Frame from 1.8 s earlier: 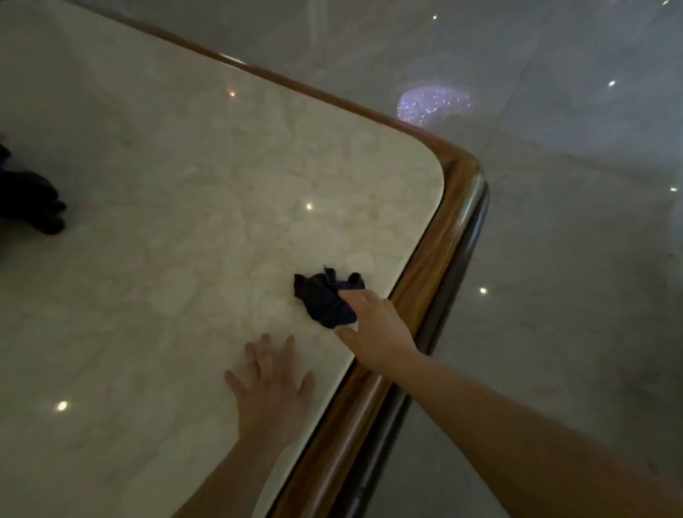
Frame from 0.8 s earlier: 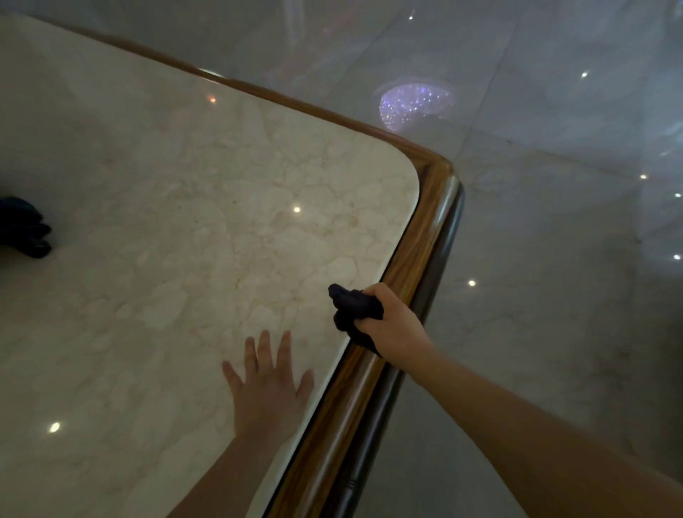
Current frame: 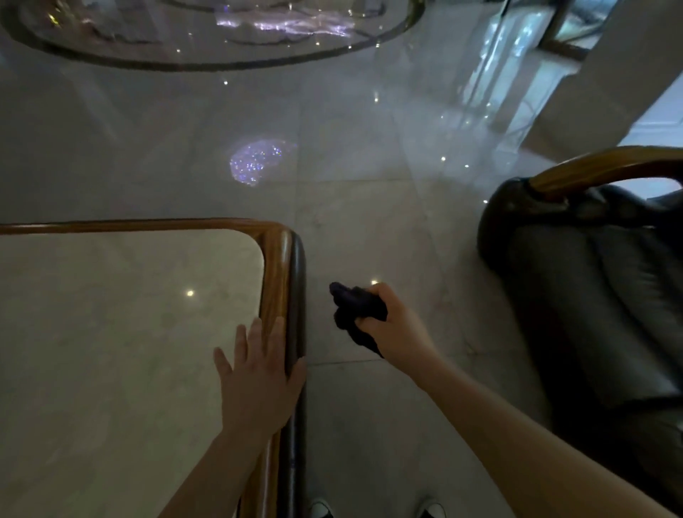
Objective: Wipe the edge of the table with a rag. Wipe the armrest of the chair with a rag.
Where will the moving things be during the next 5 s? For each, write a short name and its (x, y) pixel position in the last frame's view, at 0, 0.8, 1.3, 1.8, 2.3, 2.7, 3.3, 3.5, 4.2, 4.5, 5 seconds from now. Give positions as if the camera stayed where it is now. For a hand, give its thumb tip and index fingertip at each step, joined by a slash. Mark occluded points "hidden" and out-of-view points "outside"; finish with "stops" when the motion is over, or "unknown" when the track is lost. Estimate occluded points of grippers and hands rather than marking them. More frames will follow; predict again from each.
dark navy rag: (359, 313) outside outside outside outside outside outside outside outside outside outside
left hand: (301, 356)/(276, 321) (635, 369)/(598, 304) outside outside outside outside outside outside outside outside outside
right hand: (360, 319)/(360, 303) outside outside outside outside outside outside outside outside outside outside

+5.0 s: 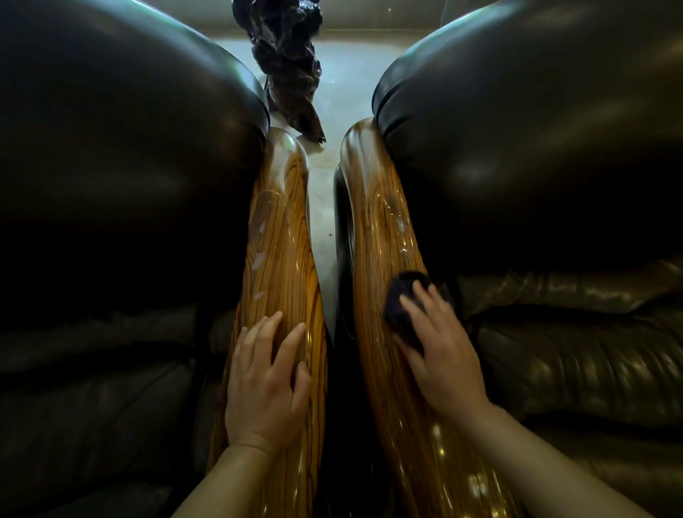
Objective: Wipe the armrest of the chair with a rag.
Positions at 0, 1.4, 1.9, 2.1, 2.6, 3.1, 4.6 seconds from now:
dark navy rag: (408, 302) (411, 219) (387, 274) (392, 236) (398, 249) (361, 275) (377, 171)
right hand: (399, 338)/(402, 295) (400, 219)/(409, 213) (376, 287)/(383, 262) (376, 248)/(390, 224) (382, 267)/(394, 234) (348, 298)/(342, 283) (365, 178)/(364, 165)

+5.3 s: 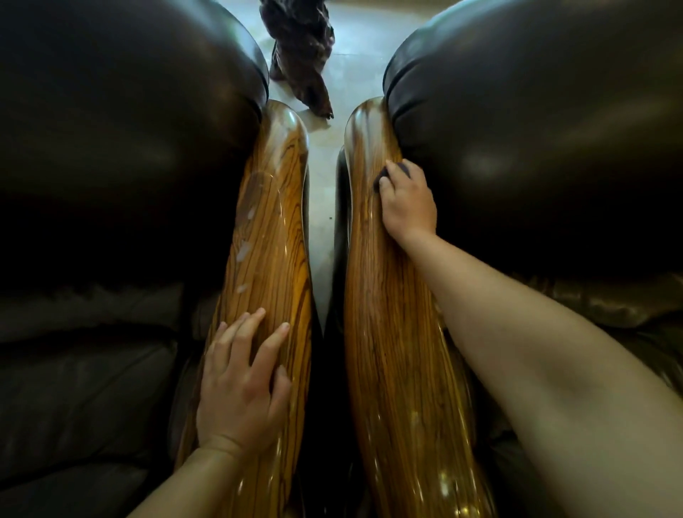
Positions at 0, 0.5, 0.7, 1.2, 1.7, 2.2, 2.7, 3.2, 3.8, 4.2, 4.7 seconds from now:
dark navy rag: (394, 174) (431, 467) (415, 373) (390, 327) (379, 189) (387, 313) (248, 285) (247, 279) (237, 296) (244, 292) (240, 209)
left hand: (281, 365)/(281, 326) (280, 366)/(281, 324) (279, 365)/(279, 325) (279, 365)/(279, 325) (280, 364)/(281, 323) (282, 368)/(283, 328) (245, 389)/(238, 341) (254, 399)/(250, 347) (245, 397)/(251, 351) stops
right hand: (384, 174)/(388, 158) (395, 510)/(371, 476) (357, 431)/(335, 405) (343, 352)/(331, 318) (364, 198)/(367, 179) (369, 331)/(359, 306) (217, 308)/(205, 272) (240, 328)/(234, 298) (213, 300)/(219, 268) (231, 290)/(247, 249) (216, 200)/(231, 169)

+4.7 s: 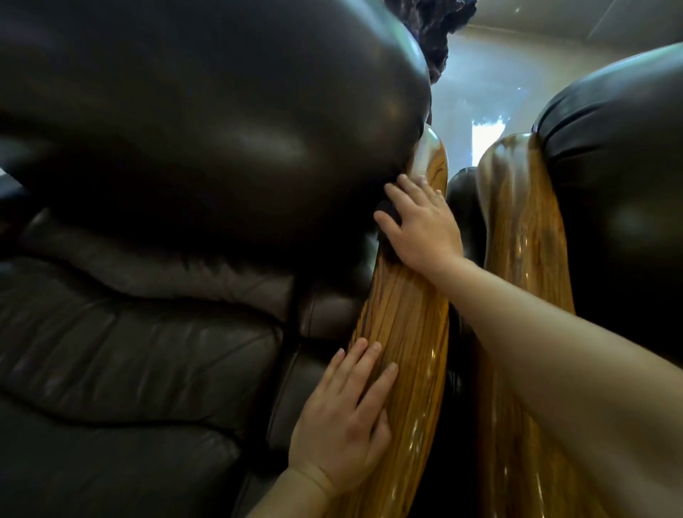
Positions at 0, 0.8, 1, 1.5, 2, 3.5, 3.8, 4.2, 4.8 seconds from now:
dark navy rag: (391, 222) (398, 216) (405, 186) (389, 251) (397, 288) (331, 456) outside outside outside
left hand: (383, 411)/(394, 366) (384, 415)/(394, 365) (385, 413)/(395, 363) (385, 412)/(395, 365) (381, 409)/(384, 373) outside outside outside outside
right hand: (376, 210)/(388, 183) (388, 210)/(415, 180) (397, 176)/(426, 158) (384, 249)/(393, 215) (393, 279)/(401, 245) (319, 481)/(339, 413) outside/(292, 501) outside outside

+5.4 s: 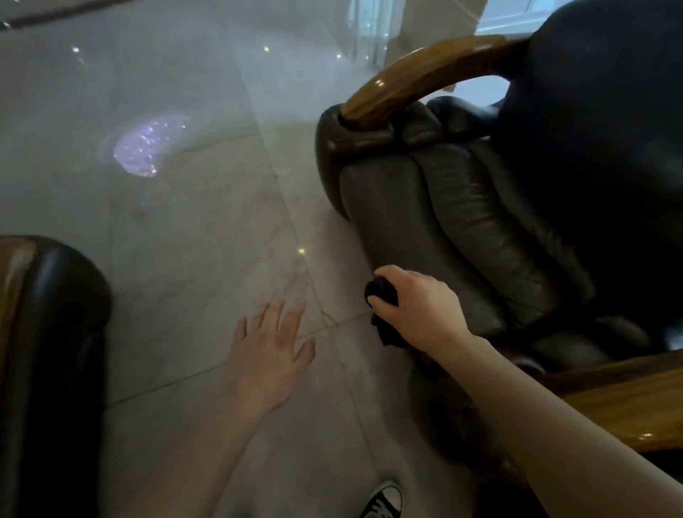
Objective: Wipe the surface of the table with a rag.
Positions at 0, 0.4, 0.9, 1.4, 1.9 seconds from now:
dark navy rag: (383, 308) (183, 331) outside outside outside
left hand: (311, 338)/(300, 300) (102, 389)/(93, 349) outside outside outside
right hand: (369, 294)/(376, 275) (159, 319)/(170, 298) outside outside outside

